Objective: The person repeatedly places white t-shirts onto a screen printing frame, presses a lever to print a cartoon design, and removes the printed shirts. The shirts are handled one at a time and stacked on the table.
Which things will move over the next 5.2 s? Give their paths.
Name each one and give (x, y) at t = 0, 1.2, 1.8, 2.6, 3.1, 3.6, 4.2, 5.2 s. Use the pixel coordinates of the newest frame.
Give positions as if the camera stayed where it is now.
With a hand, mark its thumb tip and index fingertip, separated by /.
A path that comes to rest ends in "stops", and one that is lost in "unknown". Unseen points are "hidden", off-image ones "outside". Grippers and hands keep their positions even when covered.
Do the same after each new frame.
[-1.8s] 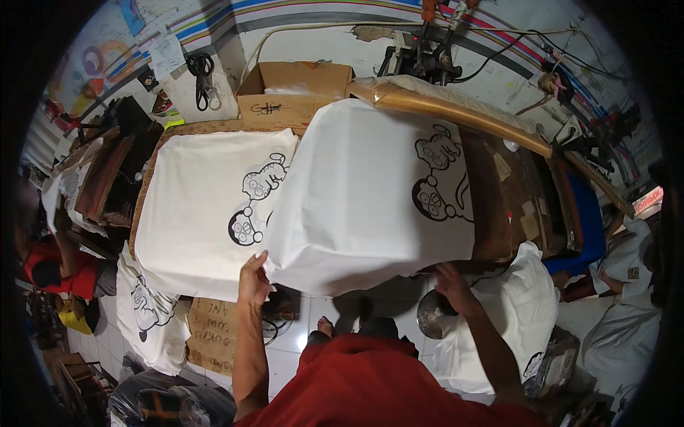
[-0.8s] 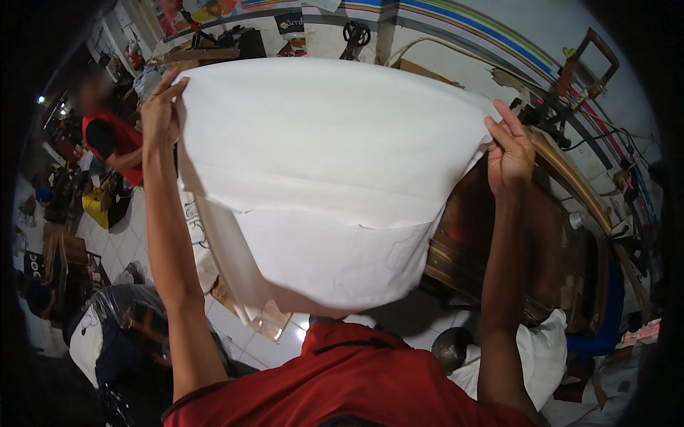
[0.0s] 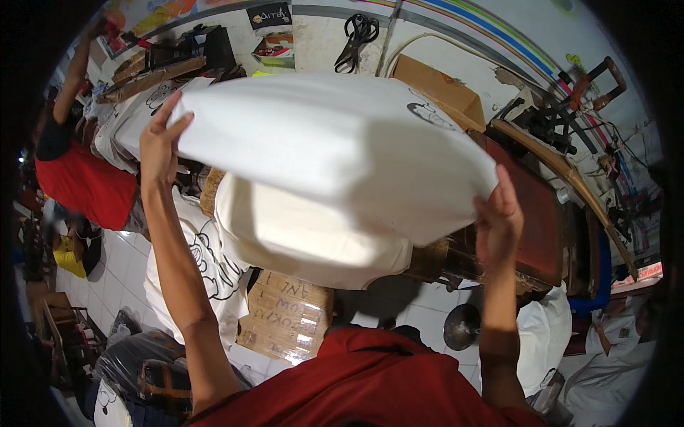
white t-shirt with cartoon print: (342, 155) (318, 185) (328, 187) (320, 182) (312, 178) stops
white t-shirt with cartoon print: (542, 339) (542, 339) (542, 339) (542, 339) (542, 339) (542, 339) (544, 343) (586, 356)
left hand: (190, 115)/(183, 94) (226, 189)/(216, 181) (282, 105)/(283, 103) (325, 132)/(315, 115) (396, 237)/(383, 213) (448, 300)/(445, 290) (516, 298)/(515, 300) (629, 340)/(628, 342)
right hand: (480, 199)/(496, 168) (410, 212)/(416, 199) (406, 149)/(406, 145) (392, 136)/(399, 130) (363, 230)/(349, 210) (519, 324)/(522, 315) (517, 391)/(514, 393) (547, 384)/(548, 373)

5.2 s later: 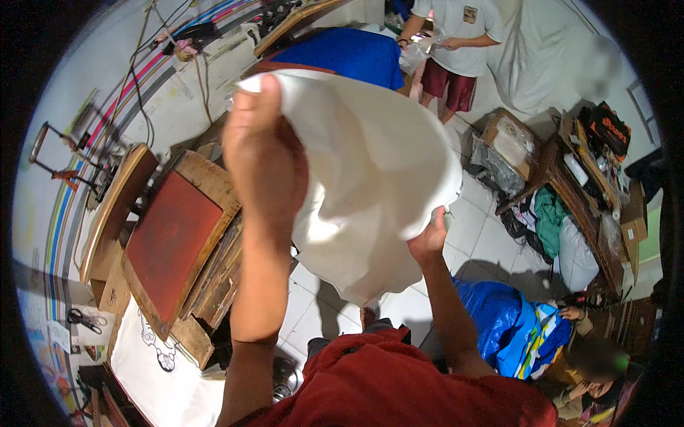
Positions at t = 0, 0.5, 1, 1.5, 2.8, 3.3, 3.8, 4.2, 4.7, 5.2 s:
white t-shirt with cartoon print: (363, 176) (262, 266) (147, 317) (84, 277) (190, 273) (189, 268) (177, 298) stops
heat press lid with lever handle: (115, 208) (115, 208) (115, 208) (115, 208) (115, 208) (124, 220) (134, 232) (152, 233) (149, 237) (138, 245)
left hand: (264, 82)/(281, 81) (100, 361)/(100, 352) unknown
right hand: (441, 211)/(426, 202) (438, 118)/(426, 94) (167, 107)/(154, 82) (79, 151)/(82, 113) (242, 279)/(240, 274) unknown

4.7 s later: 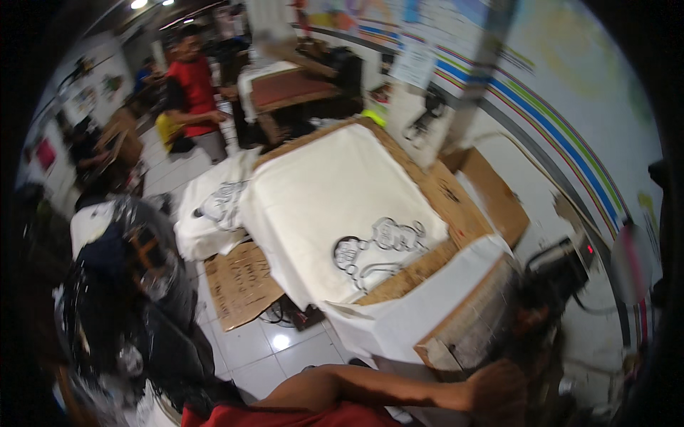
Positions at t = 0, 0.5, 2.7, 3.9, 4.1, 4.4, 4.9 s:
white t-shirt with cartoon print: (411, 315) (411, 315) (446, 333) (301, 259) (301, 224) (327, 189) (309, 155)
heat press lid with lever handle: (497, 320) (495, 320) (551, 331) stops
left hand: (515, 407)/(521, 389) (521, 407)/(526, 388) (366, 330)/(371, 338) (183, 108)/(185, 95) (224, 84)/(229, 71) (285, 64)/(288, 53) (259, 96)/(268, 80)
right hand: (397, 362)/(403, 350) (304, 351)/(306, 340) outside/(573, 383) (514, 350)/(565, 320) (481, 255)/(514, 231) (462, 178)/(497, 178) (370, 239)/(430, 226)

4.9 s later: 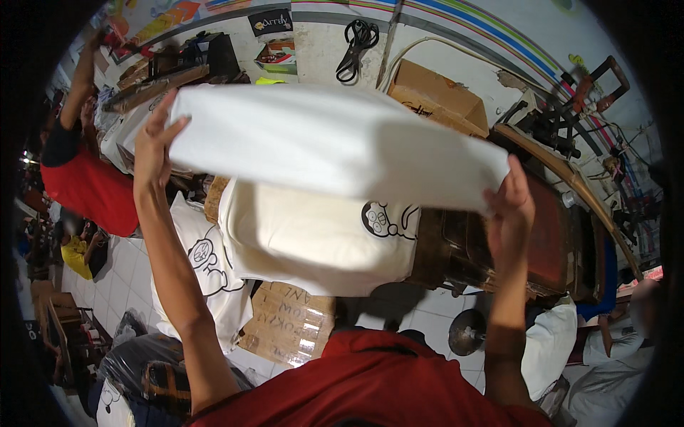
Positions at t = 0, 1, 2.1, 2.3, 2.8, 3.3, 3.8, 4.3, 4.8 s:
white t-shirt with cartoon print: (337, 147) (321, 198) (333, 184) (331, 186) (333, 187) (327, 191) (329, 196) stops
white t-shirt with cartoon print: (545, 347) (545, 347) (545, 347) (545, 347) (545, 347) (545, 347) (545, 347) (531, 350) (534, 352)
left hand: (187, 119)/(179, 95) (224, 248)/(218, 224) (282, 109)/(286, 106) (281, 113)/(280, 109) (273, 102)/(276, 96) (341, 145)/(331, 127) (392, 251)/(378, 224) (502, 326)/(502, 319) (524, 330)/(523, 329)
right hand: (487, 193)/(504, 155) (395, 296)/(408, 270) (422, 147)/(424, 152) (418, 149)/(419, 151) (425, 153)/(430, 150) (378, 142)/(386, 137) (452, 289)/(444, 275) (524, 389)/(525, 389) (498, 401)/(496, 398)

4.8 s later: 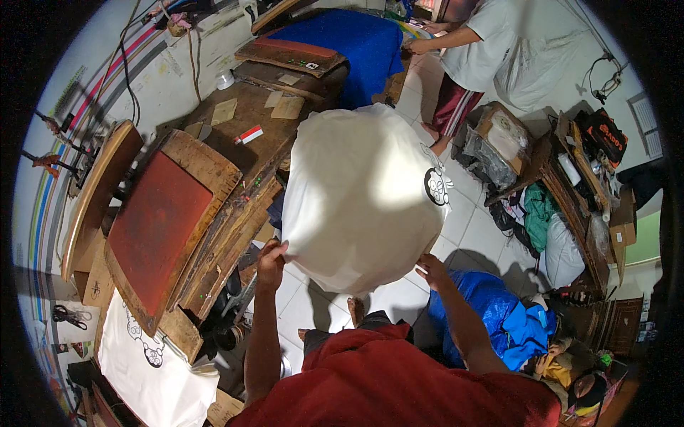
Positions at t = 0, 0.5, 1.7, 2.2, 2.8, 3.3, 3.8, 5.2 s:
white t-shirt with cartoon print: (363, 201) (379, 206) (212, 288) (131, 347) (52, 294) (148, 257) (161, 271) (144, 289)
heat press lid with lever handle: (98, 194) (98, 194) (98, 194) (98, 194) (98, 194) (98, 194) (98, 194) (123, 219)
left hand: (286, 246)/(285, 246) (370, 179)/(367, 167) (112, 399)/(97, 388) unknown
right hand: (424, 258)/(422, 254) (427, 249)/(426, 248) (426, 99)/(394, 52) (129, 106)/(119, 70) (61, 154)/(61, 109) (203, 224)/(200, 215) (231, 255)/(225, 249) (63, 177)/(63, 171)

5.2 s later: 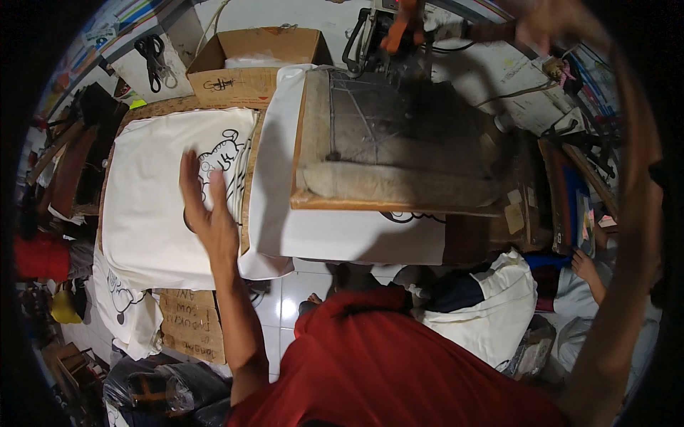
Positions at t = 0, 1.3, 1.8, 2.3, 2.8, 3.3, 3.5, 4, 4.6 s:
white t-shirt with cartoon print: (315, 233) (315, 233) (315, 233) (315, 233) (343, 190) (320, 209) (266, 268) (81, 298) (50, 195)
heat press lid with lever handle: (401, 141) (372, 135) (379, 137) (398, 112) (420, 84) (440, 98) stops
left hand: (224, 170)/(196, 152) (434, 180)/(432, 155) (469, 145)/(468, 121) (237, 213)/(244, 225) (272, 253)/(281, 247) (205, 262)/(210, 244) (153, 287)/(148, 270) unknown
right hand: (510, 61)/(503, 47) (421, 213)/(420, 194) (418, 181)/(425, 163) unknown

